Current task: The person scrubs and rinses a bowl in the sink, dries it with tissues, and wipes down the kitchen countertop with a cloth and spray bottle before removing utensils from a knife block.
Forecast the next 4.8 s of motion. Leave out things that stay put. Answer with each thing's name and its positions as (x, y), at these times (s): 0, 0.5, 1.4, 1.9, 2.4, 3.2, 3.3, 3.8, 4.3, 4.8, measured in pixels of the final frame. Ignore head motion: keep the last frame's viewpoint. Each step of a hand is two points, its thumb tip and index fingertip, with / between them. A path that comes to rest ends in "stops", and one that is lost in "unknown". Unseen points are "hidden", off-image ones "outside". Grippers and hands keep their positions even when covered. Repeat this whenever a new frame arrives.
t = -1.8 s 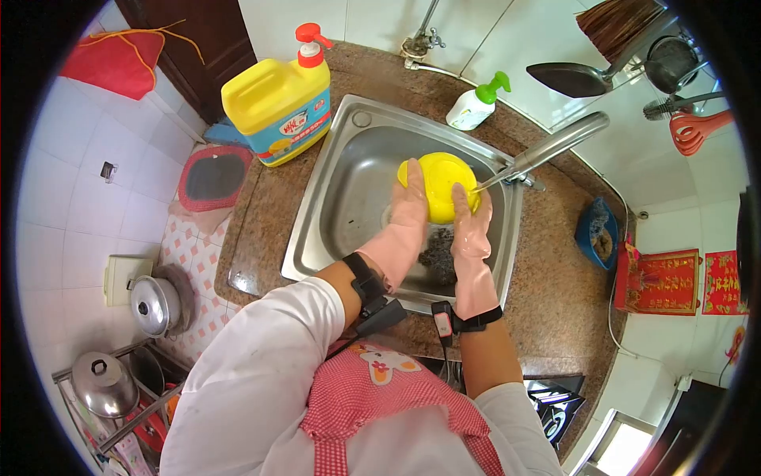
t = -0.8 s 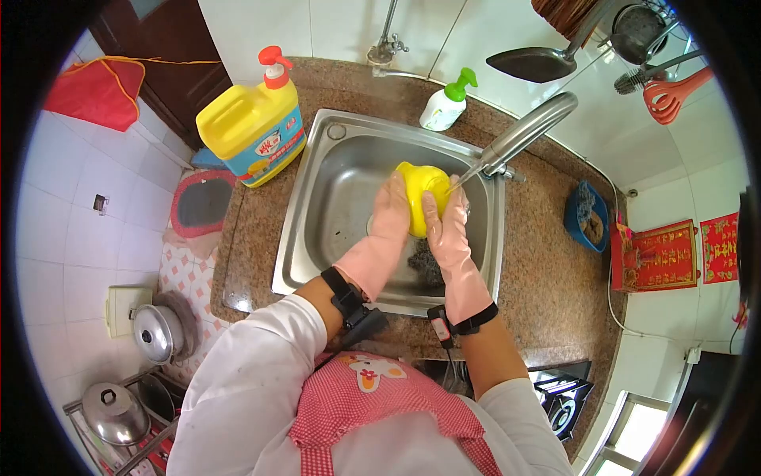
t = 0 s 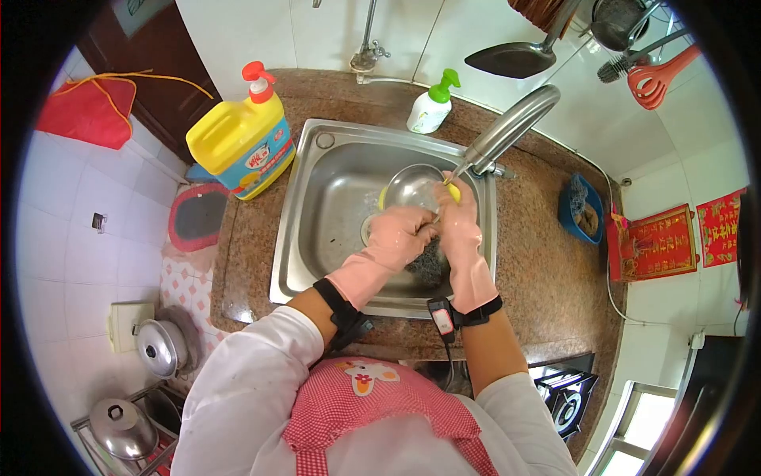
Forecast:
yellow bowl with steel interior: (417, 194) (418, 203) (418, 222) (415, 209) (419, 203) (433, 215) (435, 212) (405, 194) (421, 198) (431, 212)
left hand: (427, 226)/(430, 220) (402, 203)/(396, 187) (404, 217)/(403, 189) (396, 193)/(400, 184) (400, 182)/(398, 179) (432, 178)/(428, 183) (425, 179)/(427, 189) (386, 174)/(395, 177) (430, 225)/(430, 217) (403, 200)/(397, 189)
right hand: (443, 187)/(447, 177) (434, 208)/(442, 199) (431, 210)/(444, 198) (399, 229)/(396, 218) (405, 228)/(400, 219) (460, 211)/(454, 199) (448, 214)/(457, 198) (419, 181)/(436, 169) (435, 200)/(435, 195) (459, 203)/(448, 199)

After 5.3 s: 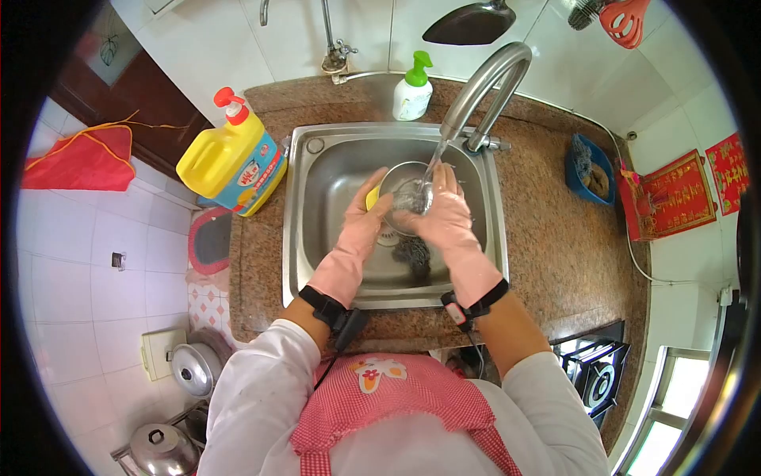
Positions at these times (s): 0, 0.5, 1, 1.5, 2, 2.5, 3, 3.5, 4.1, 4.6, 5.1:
yellow bowl with steel interior: (407, 196) (410, 203) (408, 202) (409, 210) (436, 199) (413, 189) (401, 187) (399, 181) (399, 210) (415, 212) (434, 266)
left hand: (388, 198)/(384, 174) (389, 201)/(388, 176) (390, 204)/(389, 180) (390, 200)/(390, 186) (406, 200)/(422, 201) (397, 195)/(385, 171) (387, 204)/(374, 166) (381, 206)/(364, 160) (372, 238)/(393, 201) (372, 242)/(362, 188) (344, 274)/(331, 229)
right hand: (411, 205)/(448, 161) (422, 219)/(435, 166) (418, 222)/(439, 165) (424, 202)/(436, 205) (457, 176)/(464, 196) (507, 146)/(514, 147) (505, 133)/(506, 134) (505, 132)/(516, 118) (418, 214)/(412, 186) (452, 209)/(454, 186) (471, 262)/(472, 255)

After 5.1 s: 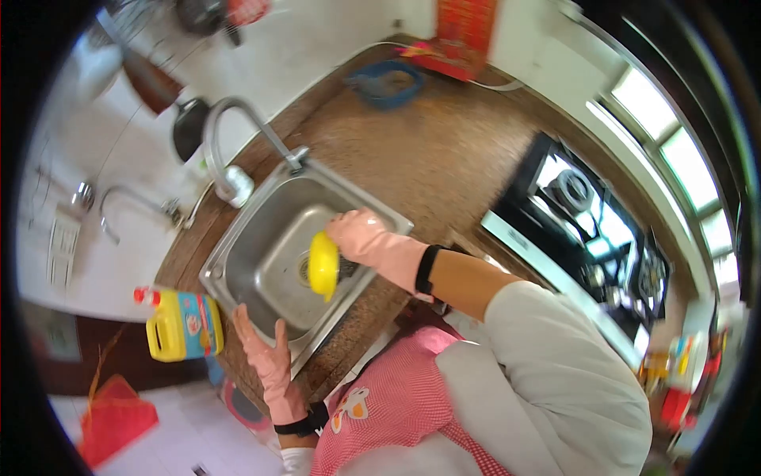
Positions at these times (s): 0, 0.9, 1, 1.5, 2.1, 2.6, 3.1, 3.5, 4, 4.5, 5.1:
yellow bowl with steel interior: (323, 264) (542, 376) (557, 388) (608, 440) (612, 471) outside outside hidden (650, 473) (656, 464) (657, 460)
left hand: (278, 324)/(242, 307) (442, 340)/(431, 311) (459, 347)/(454, 321) (583, 434)/(605, 418) outside/(627, 466) outside outside unknown
right hand: (341, 236)/(340, 232) (563, 375)/(571, 368) (576, 388)/(584, 380) (617, 443)/(620, 438) (609, 471)/(610, 470) outside outside outside unknown

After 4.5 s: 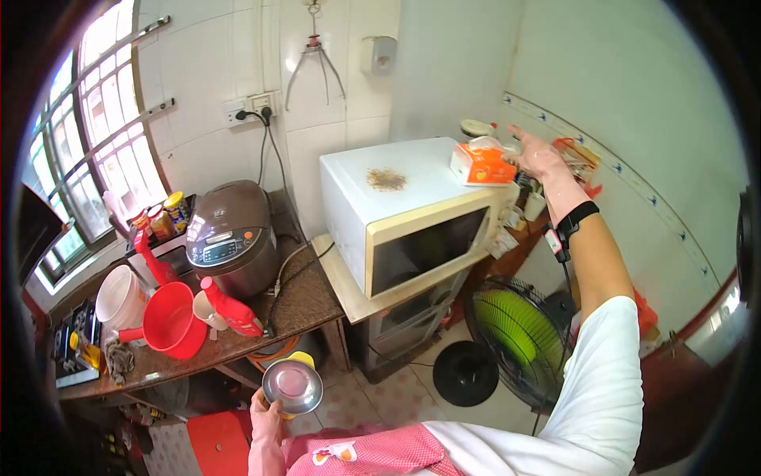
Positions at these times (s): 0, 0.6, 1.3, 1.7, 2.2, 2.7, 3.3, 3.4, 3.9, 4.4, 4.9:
yellow bowl with steel interior: (293, 386) (280, 382) (268, 382) (262, 395) (262, 406) (274, 393) (265, 408) (259, 416) outside outside outside
white paper tissues: (487, 144) (499, 116) (493, 173) (488, 141) (499, 187) (490, 156) (375, 234) (319, 274) (162, 419) outside outside
left hand: (279, 401)/(268, 384) (272, 403)/(259, 389) (261, 403)/(248, 389) (258, 416)/(246, 403) (258, 426)/(245, 415) (270, 414)/(256, 402) (261, 428)/(248, 418) (256, 436)/(243, 426) outside outside outside
right hand: (507, 157)/(511, 127) (522, 88)/(523, 87) (506, 139)/(499, 127) (504, 99)/(506, 97) (513, 152)/(505, 131) (501, 121)/(499, 116) (353, 173)/(345, 171) (284, 226)/(280, 224) (117, 389)/(119, 389) outside outside

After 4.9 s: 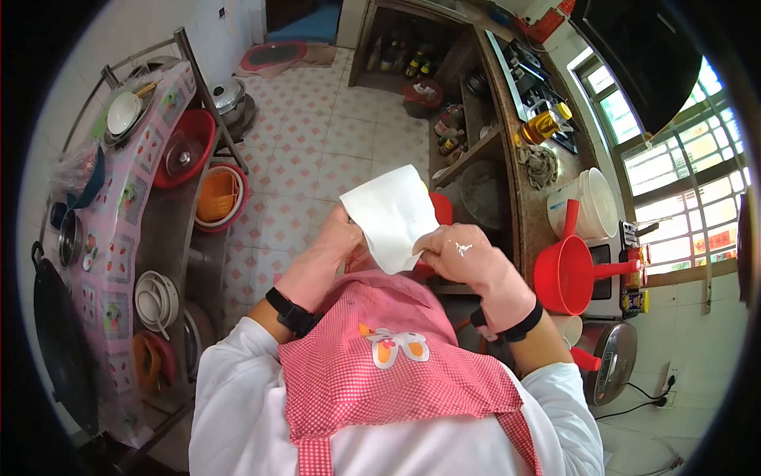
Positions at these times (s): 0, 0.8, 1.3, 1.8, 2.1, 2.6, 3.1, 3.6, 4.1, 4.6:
yellow bowl with steel interior: (397, 230) (403, 244) (405, 238) (394, 217) (389, 217) (378, 207) (357, 184) (368, 157) (392, 90) (448, 74)
white paper tissues: (391, 217) (391, 216) (394, 216) (404, 219) (387, 210) (376, 196) (350, 180) (363, 145) (398, 77) (459, 52)
left hand: (380, 222)/(380, 197) (379, 231)/(388, 212) (378, 231)/(390, 211) (378, 215)/(378, 205) (375, 211)/(372, 202) (358, 205)/(358, 197) (334, 180)/(334, 171) (342, 152)/(344, 142) (378, 83)/(377, 82) (439, 63)/(437, 66)
right hand: (426, 256)/(419, 247) (414, 212)/(414, 190) (419, 208)/(413, 194) (431, 216)/(413, 202) (423, 229)/(403, 208) (403, 205)/(393, 192) (384, 196)/(371, 179) (378, 166)/(354, 146) (400, 94)/(393, 85) (466, 65)/(468, 61)

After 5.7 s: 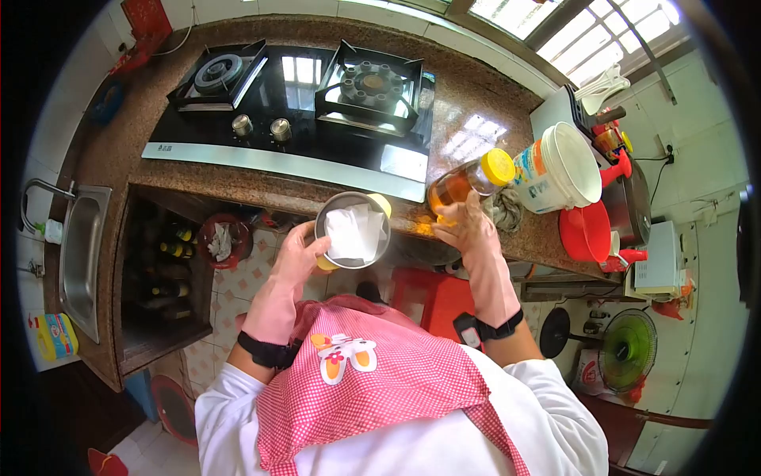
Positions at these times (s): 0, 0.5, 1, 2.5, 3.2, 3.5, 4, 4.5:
yellow bowl with steel interior: (353, 230) (396, 212) (424, 198) (452, 160) (337, 157) (328, 158) stops
white paper tissues: (353, 232) (397, 213) hidden hidden hidden hidden hidden hidden
oil jug with yellow lid: (468, 184) (495, 190) (486, 185) (490, 148) (357, 122) (345, 120) stops
crumpled gray cloth: (504, 211) (504, 211) (504, 211) (504, 211) (504, 211) (504, 211) (504, 211) (495, 128)
left hand: (329, 238)/(323, 225) (376, 212)/(371, 201) (415, 198)/(411, 184) (452, 156)/(447, 154) (323, 158)/(321, 152) (309, 162)/(307, 161) (293, 170)/(292, 162) (289, 175)/(284, 168)
right hand: (475, 191)/(448, 211) (522, 209)/(506, 238) (527, 205)/(514, 243) (519, 161)/(513, 192) (393, 125)/(402, 163) (373, 122)/(379, 155) (473, 167)/(497, 142) (503, 122)/(527, 111)

